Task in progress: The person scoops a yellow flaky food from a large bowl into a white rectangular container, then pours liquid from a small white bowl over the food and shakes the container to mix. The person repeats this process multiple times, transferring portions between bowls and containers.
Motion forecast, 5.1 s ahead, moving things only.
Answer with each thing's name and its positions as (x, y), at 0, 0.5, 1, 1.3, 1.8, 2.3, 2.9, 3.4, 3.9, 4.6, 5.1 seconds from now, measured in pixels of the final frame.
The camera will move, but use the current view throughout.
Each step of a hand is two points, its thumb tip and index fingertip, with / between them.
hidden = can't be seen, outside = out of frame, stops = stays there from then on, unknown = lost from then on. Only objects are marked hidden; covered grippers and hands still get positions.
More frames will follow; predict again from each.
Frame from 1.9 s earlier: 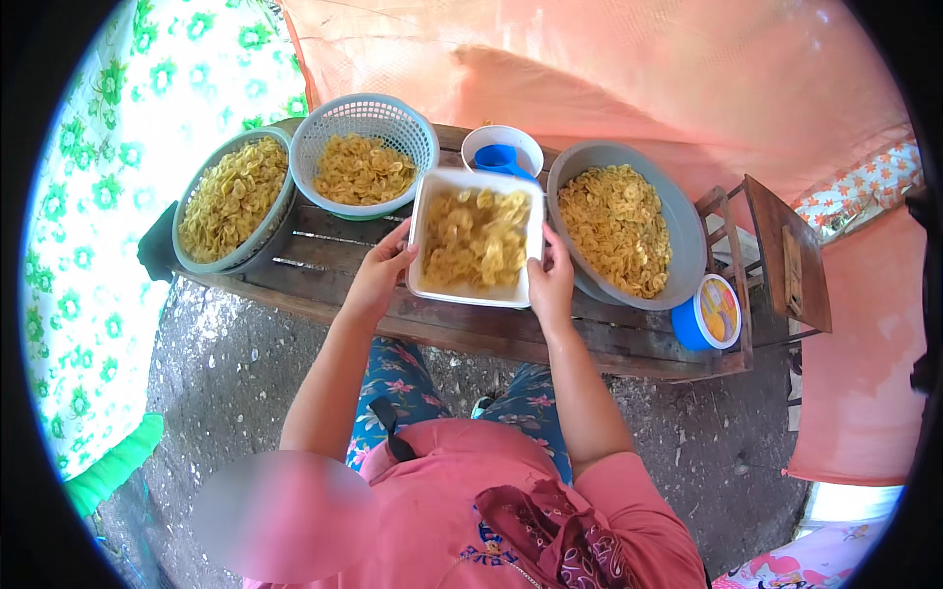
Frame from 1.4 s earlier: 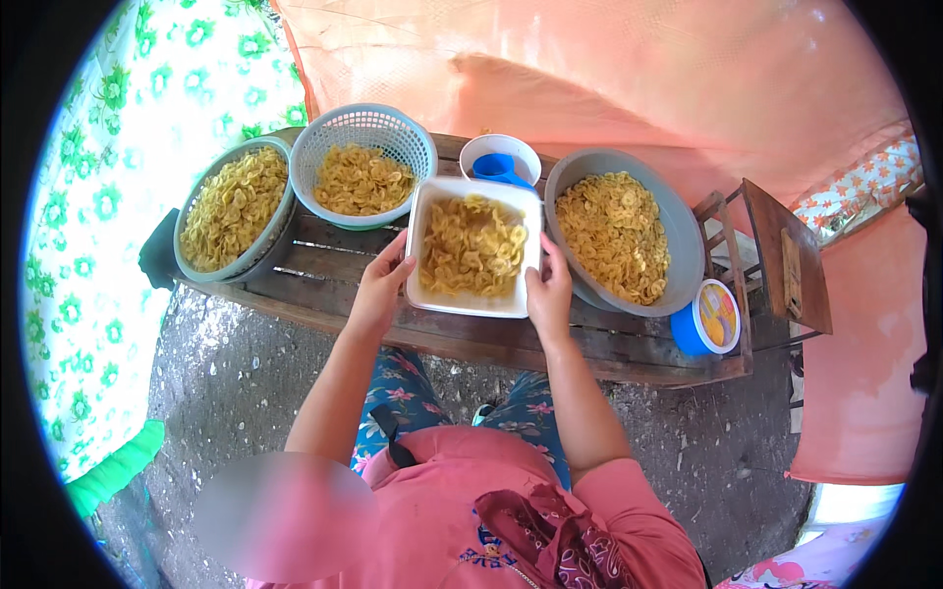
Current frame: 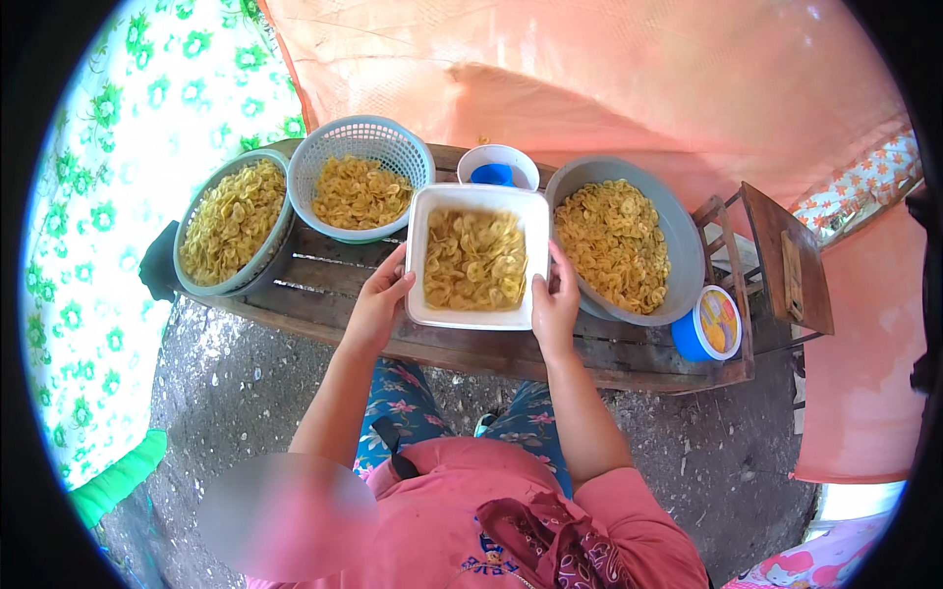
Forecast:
white rectangular plastic container: (477, 256) (475, 255) (476, 255) (473, 252) (473, 252) (475, 259) (475, 258) (476, 250) (474, 254) (468, 267) (439, 140)
left hand: (413, 271)/(411, 245) (408, 266)/(407, 239) (412, 269)/(408, 242) (407, 267)/(405, 241) (409, 263)/(408, 238) (411, 267)/(410, 241) (407, 273)/(404, 245) (410, 270)/(407, 242) (411, 268)/(410, 241) (411, 265)/(414, 243) (331, 221)/(322, 218)
right hand: (532, 276)/(544, 243) (529, 273)/(543, 239) (531, 276)/(541, 242) (529, 270)/(542, 237) (530, 270)/(541, 235) (530, 277)/(541, 245) (531, 279)/(543, 246) (532, 275)/(546, 240) (532, 275)/(545, 240) (530, 271)/(532, 235) (429, 81)/(419, 74)

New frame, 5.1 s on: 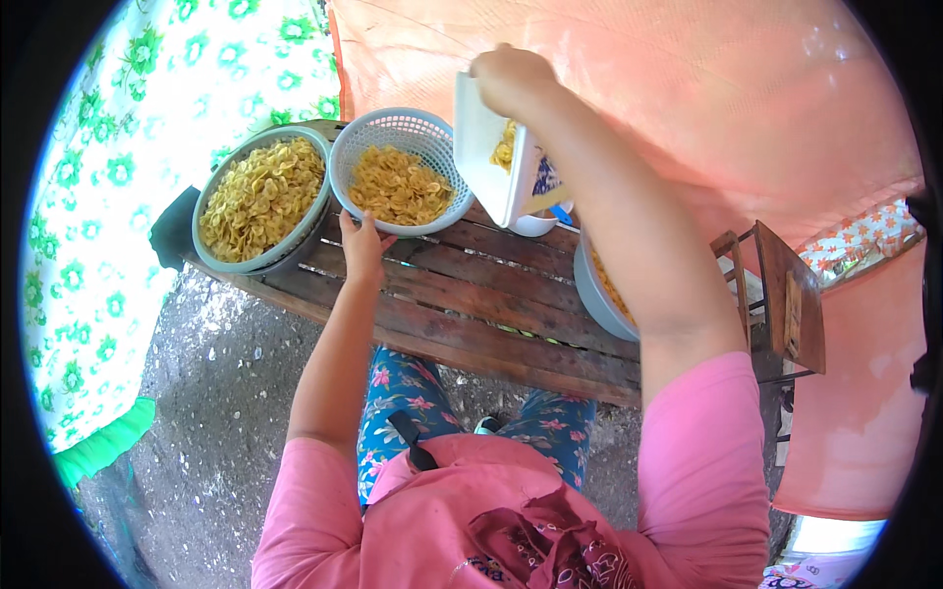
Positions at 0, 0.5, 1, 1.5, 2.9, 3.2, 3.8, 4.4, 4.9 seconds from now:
white rectangular plastic container: (504, 150) (446, 96) (450, 97) (461, 100) (522, 267) stops
handful of yellow banana chips: hidden hidden hidden hidden hidden (634, 248) (646, 246) (666, 240) (555, 215)
left hand: (367, 211)/(355, 205) (360, 207)/(355, 197) (356, 204)/(356, 193) (355, 204)/(352, 191) (576, 243)/(575, 209) (634, 236)/(609, 209) (656, 260)/(626, 242) (674, 251)/(649, 230) (567, 218)/(547, 201)
right hand: (495, 88)/(483, 79) (383, 127)/(383, 119) (411, 144)/(409, 137) (422, 139)/(411, 133) (646, 246)/(669, 248) (633, 269)/(650, 252) (631, 266)/(652, 249) (650, 259)/(667, 238) (537, 240)/(557, 205)

